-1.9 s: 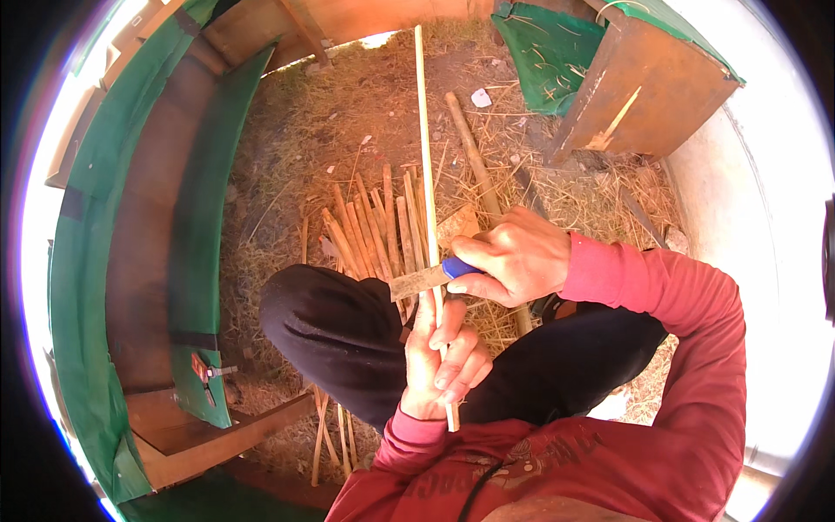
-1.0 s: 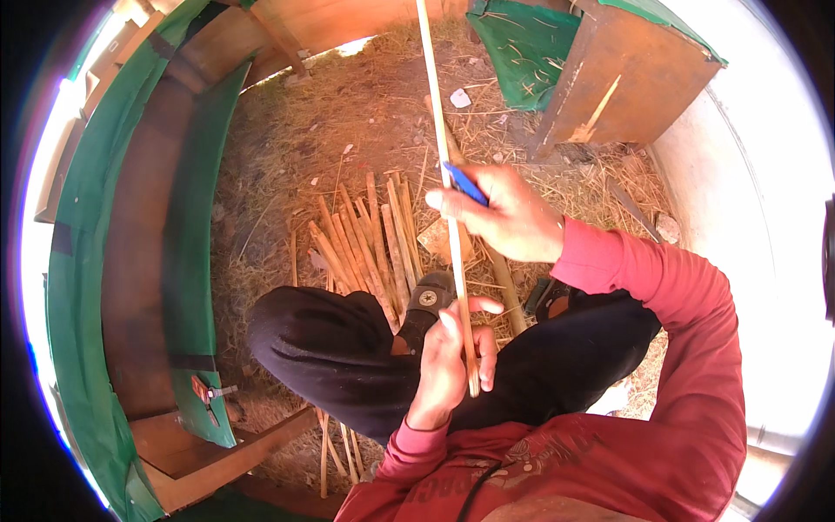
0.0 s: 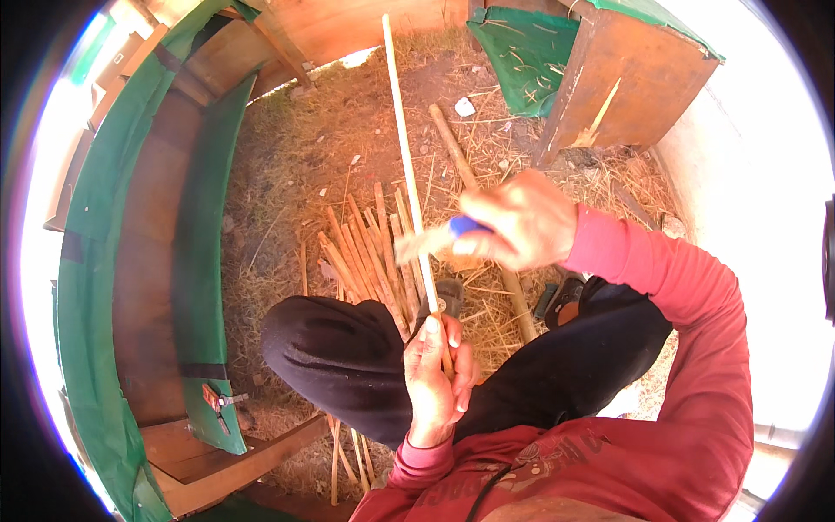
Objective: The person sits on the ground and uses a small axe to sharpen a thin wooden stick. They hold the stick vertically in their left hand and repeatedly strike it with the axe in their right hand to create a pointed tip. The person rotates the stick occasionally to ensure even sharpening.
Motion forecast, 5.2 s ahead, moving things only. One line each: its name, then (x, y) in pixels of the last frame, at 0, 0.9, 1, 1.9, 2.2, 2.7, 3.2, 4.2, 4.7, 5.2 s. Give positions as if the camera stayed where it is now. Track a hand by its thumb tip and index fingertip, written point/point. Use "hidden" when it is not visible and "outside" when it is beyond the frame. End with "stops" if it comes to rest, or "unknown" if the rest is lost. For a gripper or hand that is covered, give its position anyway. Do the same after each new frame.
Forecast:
thin pale wooden stick: (412, 193) (417, 192) (416, 181) (402, 181) (428, 176) (418, 186) (442, 196) (400, 194) (392, 131) (414, 164)
blue-handled knife: (450, 231) (447, 247) (469, 127) (447, 245) (460, 184) (453, 121) (455, 154) (520, 186) (505, 207) (447, 248)
left hand: (423, 316)/(454, 341) (427, 328)/(457, 359) (439, 346)/(467, 377) (444, 331)/(462, 348) (447, 339)/(469, 358) (439, 354)/(461, 376) (450, 370)/(465, 391) (416, 397)/(449, 395) (417, 272)/(457, 269) (418, 280)/(440, 313)
right hand: (461, 246)/(485, 219) (457, 246)/(480, 216) (466, 142)/(499, 137) (459, 251)/(476, 225) (465, 206)/(493, 184) (457, 147)/(483, 133) (459, 165)/(487, 157) (541, 196)/(535, 182) (520, 234)/(518, 204) (461, 264)/(470, 238)

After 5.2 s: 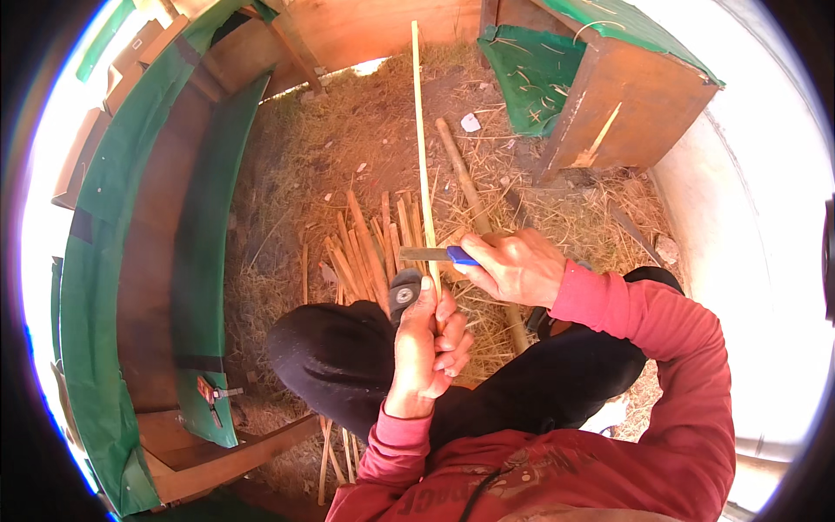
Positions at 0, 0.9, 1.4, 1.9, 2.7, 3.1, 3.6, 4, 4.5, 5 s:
thin pale wooden stick: (424, 176) (371, 195) (371, 199) (367, 197) (394, 178) (390, 188) (378, 187) (380, 191) stops
blue-handled knife: (449, 254) (405, 248) (404, 238) (455, 113) (455, 115) (417, 243) (473, 58) (414, 245) (410, 262) (414, 250)
left hand: (422, 282)/(441, 313) (391, 273)/(424, 296) (385, 273)/(412, 302) (387, 285)/(420, 305) (408, 294)/(433, 324) (396, 296)/(421, 329) (386, 305)/(408, 337) (387, 293)/(413, 325) (388, 293)/(416, 326) (395, 295)/(421, 328)
right hand: (461, 270)/(470, 246) (420, 258)/(424, 236) (411, 248)/(415, 217) (450, 127)/(463, 128) (447, 133)/(461, 131) (432, 258)/(434, 229) (475, 84)/(494, 90) (428, 259)/(437, 235) (422, 273)/(433, 248) (430, 258)/(441, 233)

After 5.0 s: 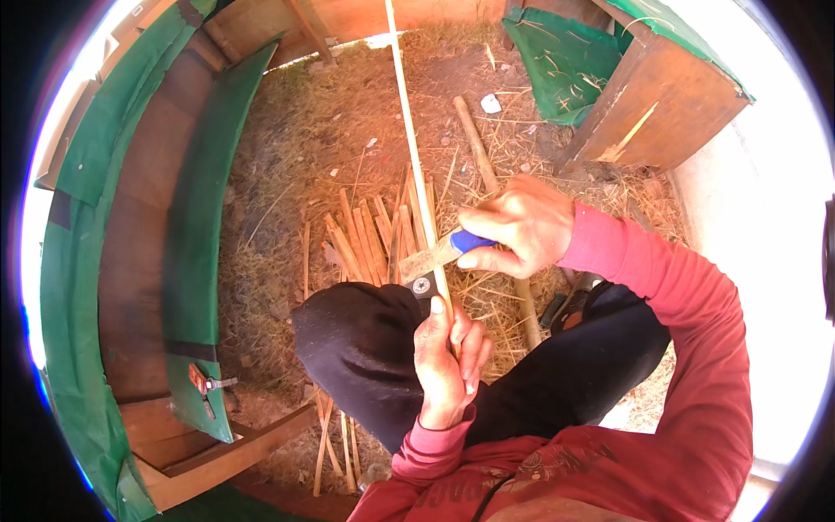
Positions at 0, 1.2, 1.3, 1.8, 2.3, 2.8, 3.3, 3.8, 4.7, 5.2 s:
thin pale wooden stick: (419, 176) (429, 167) (427, 173) (419, 165) (434, 173) (437, 173) (438, 179) (444, 174) (443, 183) (453, 174)
blue-handled knife: (451, 245) (450, 239) (445, 236) (482, 187) (471, 263) (513, 138) (457, 232) (465, 248) (486, 238) (472, 263)
left hand: (427, 299)/(456, 338) (454, 296)/(449, 276) (453, 294)/(449, 275) (438, 293)/(460, 301) (454, 305)/(475, 316) (456, 312)/(479, 326) (437, 302)/(460, 318) (443, 310)/(469, 330) (427, 319)/(462, 349) (441, 319)/(471, 342)
right hand: (471, 257)/(484, 228) (464, 257)/(482, 230) (462, 250)/(480, 224) (497, 204)/(519, 189) (484, 274)/(496, 241) (511, 159)/(530, 151) (475, 238)/(493, 214) (479, 263)/(499, 235) (501, 261)/(521, 231) (493, 285)/(500, 249)

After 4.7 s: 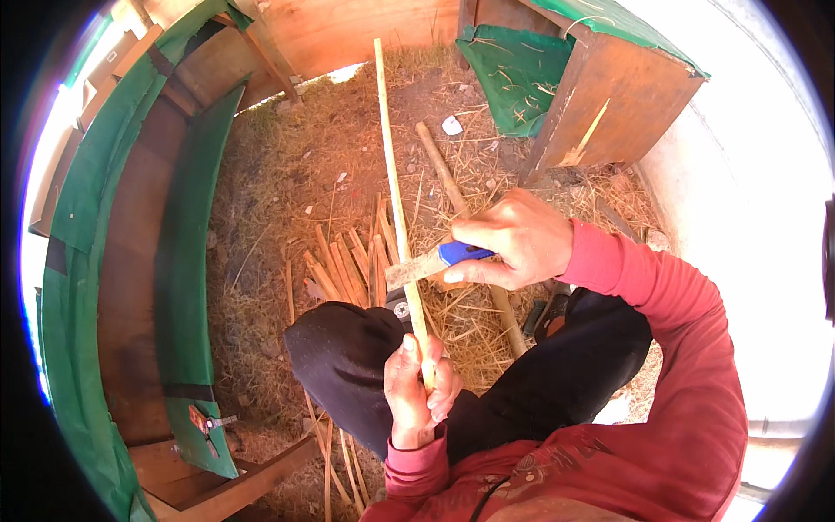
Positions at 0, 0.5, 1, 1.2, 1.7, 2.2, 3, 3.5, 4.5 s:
thin pale wooden stick: (397, 211) (404, 202) (415, 191) (391, 196) (427, 208) (423, 202) (420, 199) (404, 201) (425, 193)
blue-handled knife: (440, 257) (434, 282) (495, 114) (502, 109) (458, 153) (443, 246) (438, 236) (493, 91) (450, 190)
left hand: (397, 337)/(433, 362) (409, 336)/(441, 354) (417, 345)/(441, 363) (417, 333)/(444, 346) (431, 338)/(456, 358) (423, 340)/(455, 359) (425, 345)/(463, 361) (406, 340)/(444, 360) (421, 348)/(456, 368)
right hand: (455, 276)/(473, 246) (456, 299)/(458, 265) (488, 140)/(510, 143) (497, 129)/(511, 142) (464, 165)/(490, 164) (460, 262)/(482, 236) (460, 251)/(478, 226) (479, 110)/(503, 122) (463, 212)/(484, 192)

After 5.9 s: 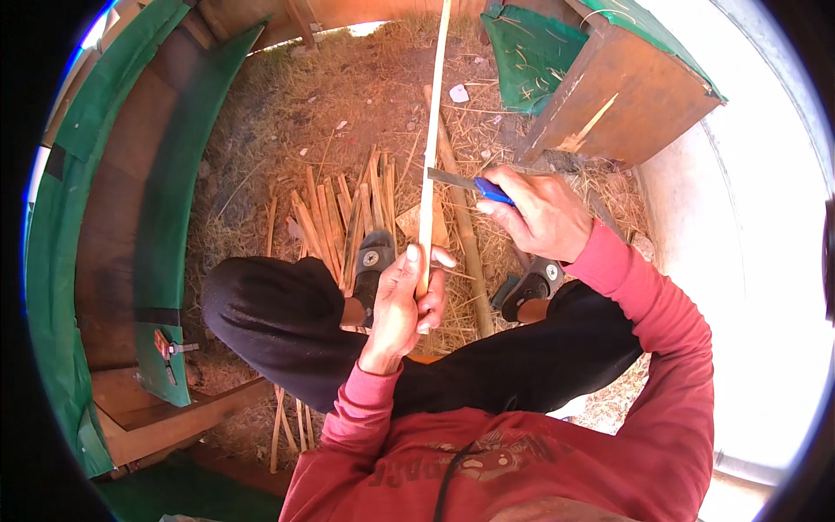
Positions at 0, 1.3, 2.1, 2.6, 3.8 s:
thin pale wooden stick: (431, 154) (391, 185) (464, 165) (481, 164) (435, 174)
blue-handled knife: (478, 185) (482, 158) (473, 136) (484, 202) (432, 241)
left hand: (405, 248)/(446, 266) (387, 270)/(420, 287) (459, 287)/(484, 277) (457, 283)/(461, 281) (415, 275)/(435, 310)
right hand: (484, 212)/(488, 188) (489, 173)/(501, 159) (449, 169)/(456, 192) (466, 220)/(470, 208) (456, 220)/(478, 194)

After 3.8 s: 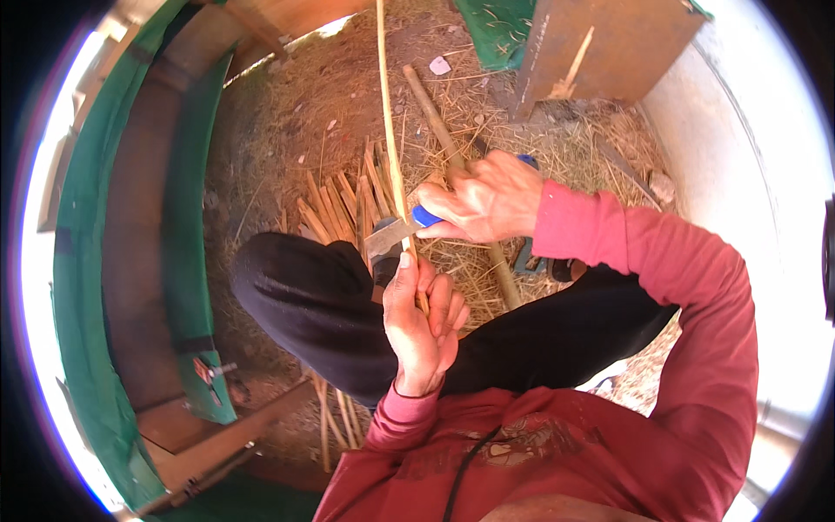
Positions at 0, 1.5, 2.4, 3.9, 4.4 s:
thin pale wooden stick: (391, 154) (410, 150) (432, 168) (314, 87) (387, 127)
blue-handled knife: (414, 221) (431, 222) (483, 37) (442, 130) (426, 190)
left hand: (394, 259)/(421, 291) (414, 277)/(440, 312) (416, 309)/(430, 348) (321, 245)/(350, 273) (357, 253)/(381, 288)
right hand: (432, 194)/(452, 161) (445, 242)/(454, 199) (476, 88)/(496, 82) (431, 148)/(453, 124) (423, 216)/(430, 186)

